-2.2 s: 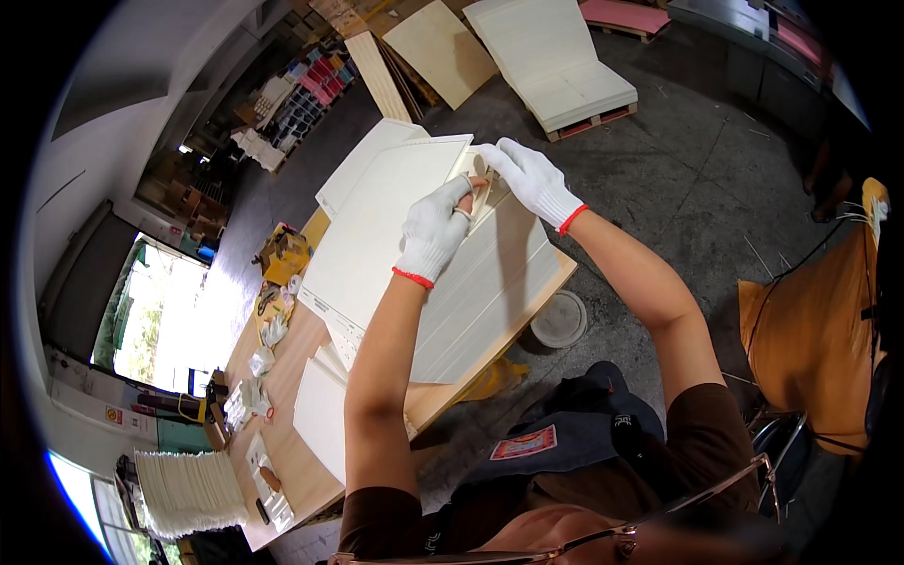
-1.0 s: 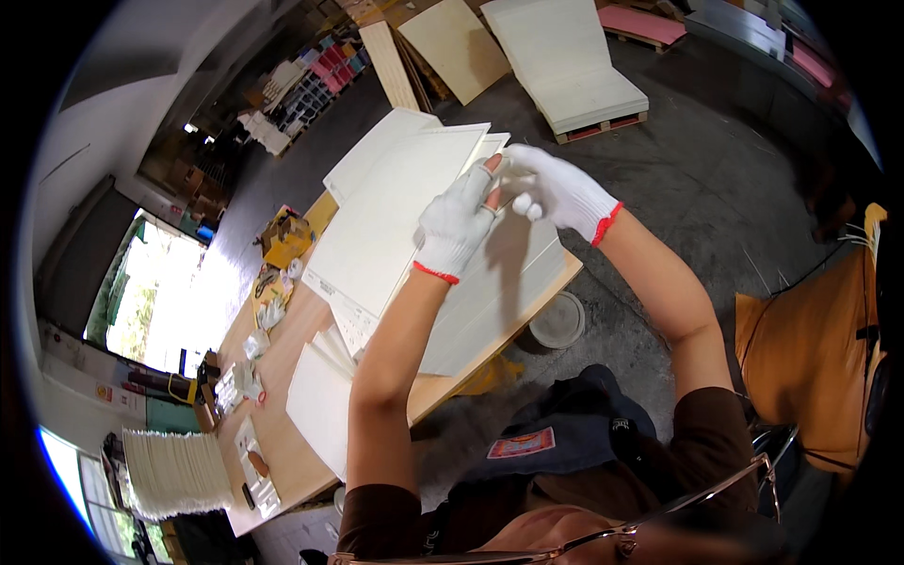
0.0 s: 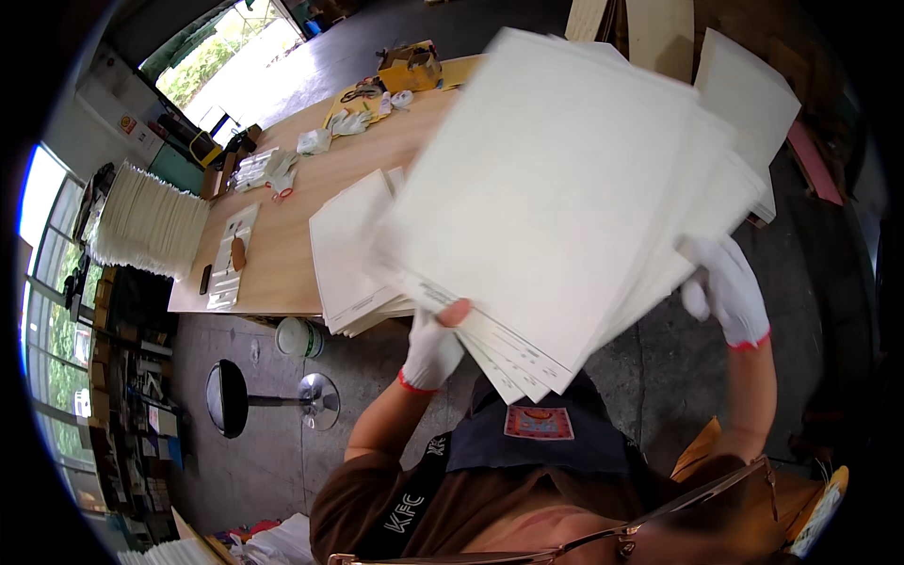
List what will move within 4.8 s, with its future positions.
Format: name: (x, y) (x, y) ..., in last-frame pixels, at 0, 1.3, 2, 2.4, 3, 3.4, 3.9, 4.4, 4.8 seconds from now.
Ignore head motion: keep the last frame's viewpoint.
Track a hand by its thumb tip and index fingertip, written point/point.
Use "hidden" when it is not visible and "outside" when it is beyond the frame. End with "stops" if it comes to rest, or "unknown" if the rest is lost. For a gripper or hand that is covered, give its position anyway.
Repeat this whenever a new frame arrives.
fanned batch of white paper sheets: (544, 205) (364, 246) (387, 227) stops
fanned batch of white paper sheets: hidden (597, 163) (584, 143) (589, 137) stops
left hand: (457, 303)/(456, 280) (360, 316)/(361, 301) (664, 176)/(661, 161) (666, 178)/(677, 170) (679, 187)/(685, 164) (680, 195)/(690, 170) (684, 183)/(692, 166) (682, 190)/(690, 173) (681, 196)/(689, 180)
right hand: (691, 240)/(673, 242) (458, 314)/(459, 322) (700, 193)/(714, 208) (710, 152)/(702, 177) (722, 169)/(706, 164) (717, 171)/(706, 162) (716, 170)/(704, 167) stops

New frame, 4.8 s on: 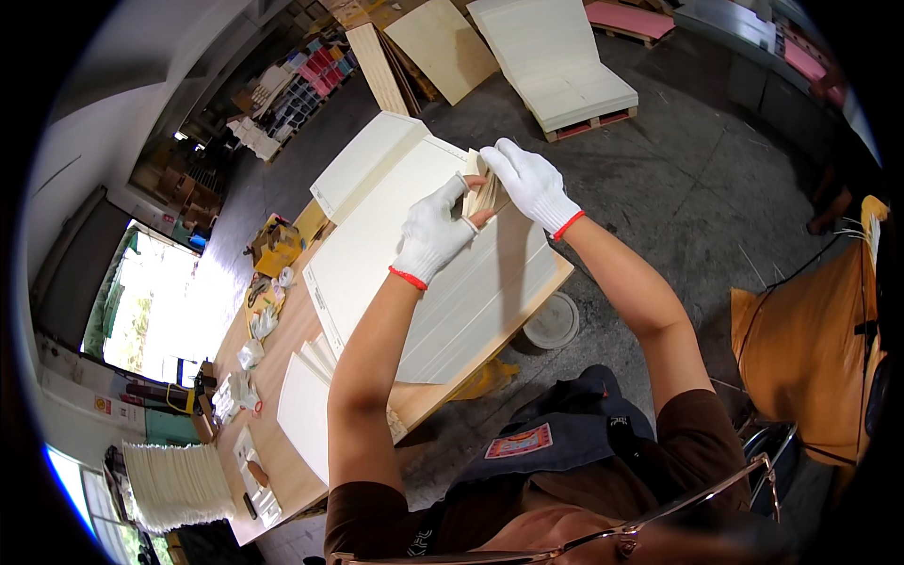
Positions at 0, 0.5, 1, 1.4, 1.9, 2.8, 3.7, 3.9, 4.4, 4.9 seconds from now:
right hand: (490, 159)/(490, 159) (502, 182)/(530, 181) (484, 172)/(499, 166) (491, 150)/(499, 168) (491, 153)/(499, 166) (495, 152)/(502, 166) (494, 156)/(507, 178) (493, 155)/(509, 180) (495, 155)/(509, 175) (501, 191)/(523, 183)

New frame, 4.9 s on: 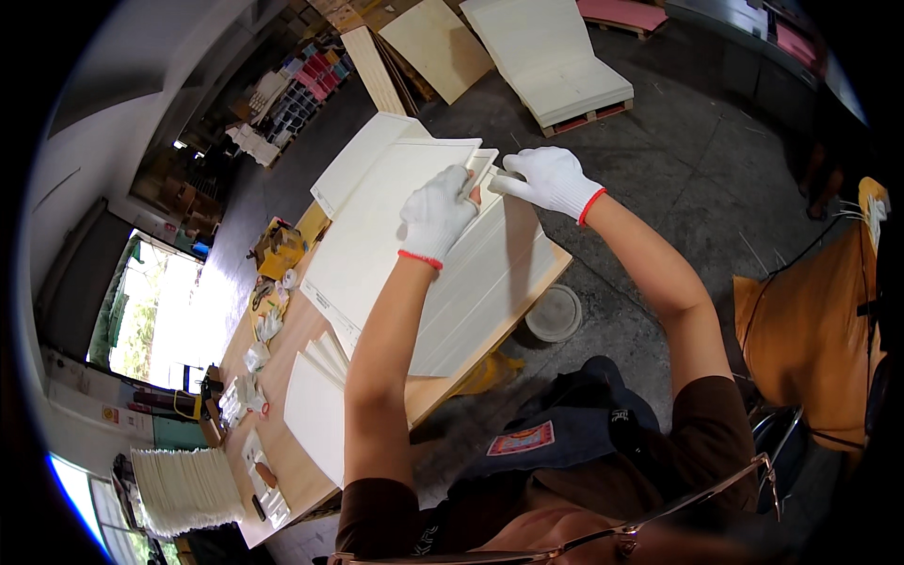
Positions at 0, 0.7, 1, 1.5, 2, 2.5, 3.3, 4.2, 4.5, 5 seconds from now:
fanned batch of white paper sheets: (387, 229) (385, 226) (385, 227) (386, 227) (385, 227) (386, 227) (380, 236) (386, 323) (269, 401) (321, 418)
left hand: (474, 192)/(464, 180) (476, 201)/(472, 179) (473, 198)/(472, 177) (481, 203)/(475, 183) (476, 193)/(475, 177) (485, 202)/(478, 180) (464, 219)/(448, 184) (414, 412)/(406, 394) (338, 462)/(336, 452) (358, 442)/(361, 437)
right hand: (496, 184)/(517, 175) (483, 146)/(490, 161) (489, 150)/(489, 158) (489, 153)/(486, 157) (488, 152)/(489, 157) (488, 153)/(490, 157) (458, 188)/(456, 207) (504, 234)/(495, 241) (350, 410)/(347, 389) (361, 409)/(377, 410)

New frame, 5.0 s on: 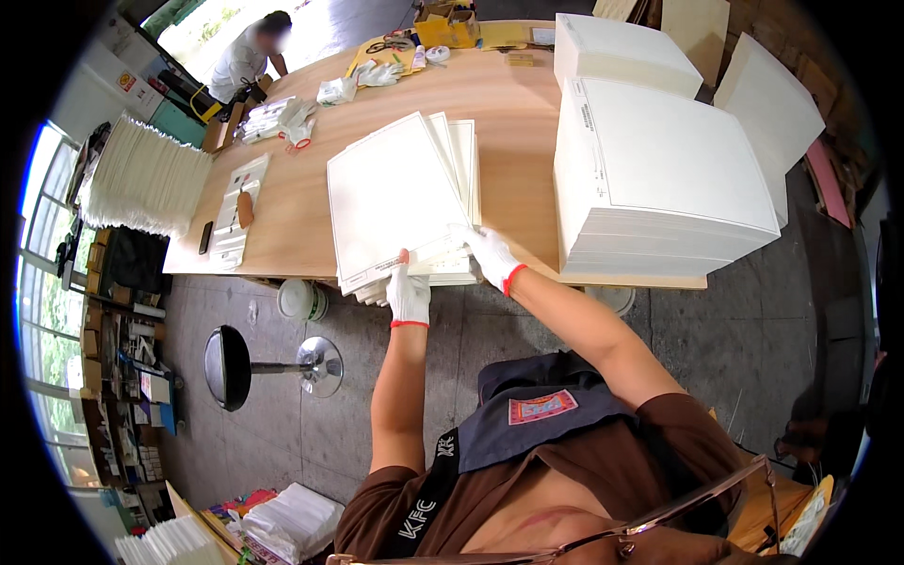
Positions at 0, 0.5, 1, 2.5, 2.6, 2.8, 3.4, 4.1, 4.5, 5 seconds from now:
fanned batch of white paper sheets: (395, 198) (409, 184) stops
fanned batch of white paper sheets: (668, 151) (668, 151) (668, 151) (674, 133) stops
left hand: (401, 250)/(403, 246) (403, 288)/(410, 275) (726, 201)/(744, 179) (730, 197)/(738, 176) (729, 199)/(737, 178) (733, 200)/(741, 177) (735, 206)/(740, 185) (736, 199)/(740, 185) (739, 208)/(745, 187) (734, 204)/(750, 187)
right hand: (451, 224)/(455, 237) (502, 269)/(493, 279) (787, 217)/(776, 221) (774, 181)/(756, 181) (774, 182)/(757, 181) (775, 183)/(758, 182) (771, 181)/(756, 183) (770, 186)/(760, 180) (770, 184)/(758, 183) (750, 207)/(752, 217)

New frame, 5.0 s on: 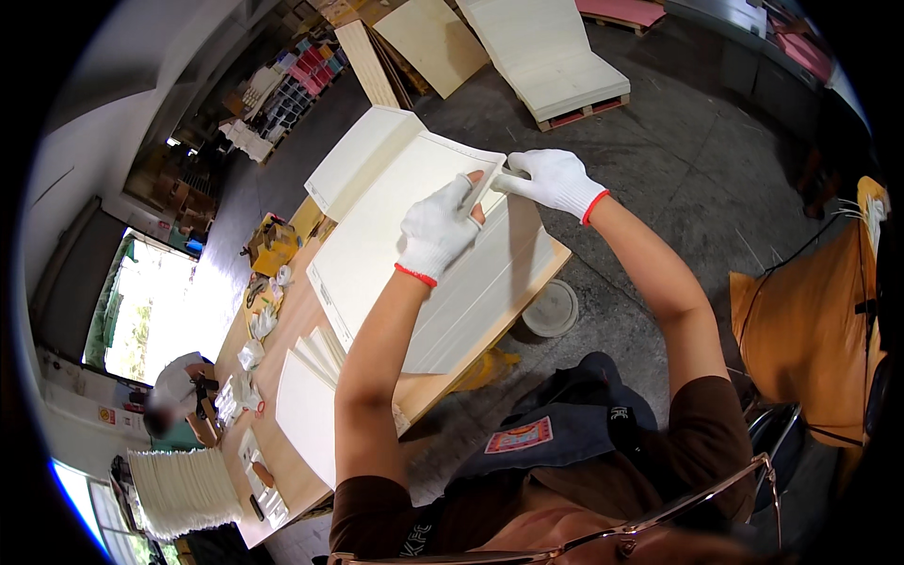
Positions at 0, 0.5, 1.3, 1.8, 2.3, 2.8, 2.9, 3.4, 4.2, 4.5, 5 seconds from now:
right hand: (496, 182)/(521, 176) (477, 152)/(486, 157) (486, 152)/(497, 161) (487, 149)/(496, 159) (489, 152)/(494, 157) (489, 149)/(495, 160) (490, 148)/(497, 160) (497, 192)/(525, 182) (487, 150)/(488, 159) stops

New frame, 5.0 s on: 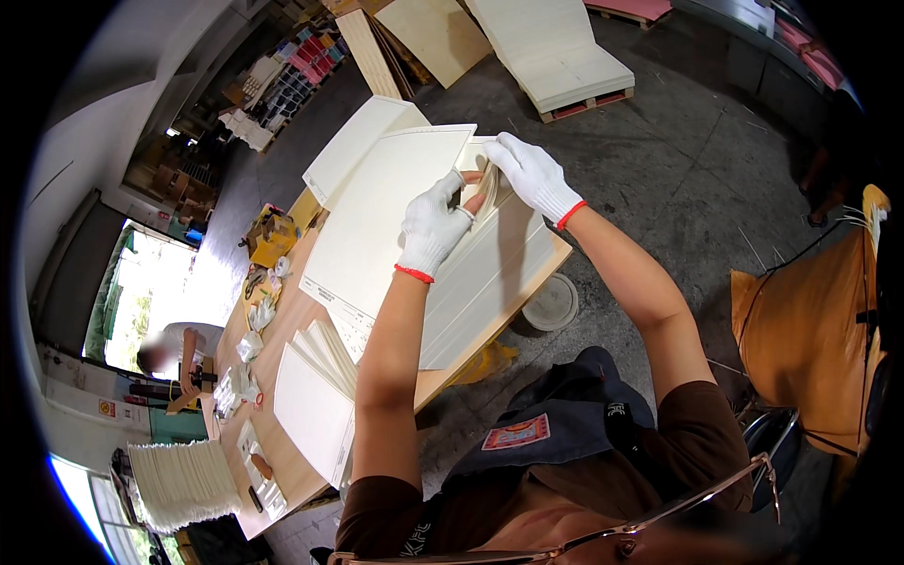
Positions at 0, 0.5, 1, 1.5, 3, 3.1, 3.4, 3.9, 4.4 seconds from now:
fanned batch of white paper sheets: (384, 219) (385, 219) (386, 218) (380, 221) (238, 419) (261, 420) (305, 419) (310, 410) (310, 410)
left hand: (482, 200)/(475, 179) (478, 200)/(478, 180) (483, 199)/(482, 179) (478, 200)/(483, 168) (316, 460)/(303, 458) (327, 452)/(318, 453) (350, 442)/(348, 437) (398, 413)/(383, 391) (463, 200)/(461, 187)
right hand: (489, 145)/(492, 152) (489, 147)/(491, 152) (489, 147)/(497, 153) (492, 144)/(509, 143) (322, 419)/(336, 407) (331, 412)/(348, 403) (348, 403)/(359, 404) (463, 356)/(457, 359) (497, 188)/(531, 178)

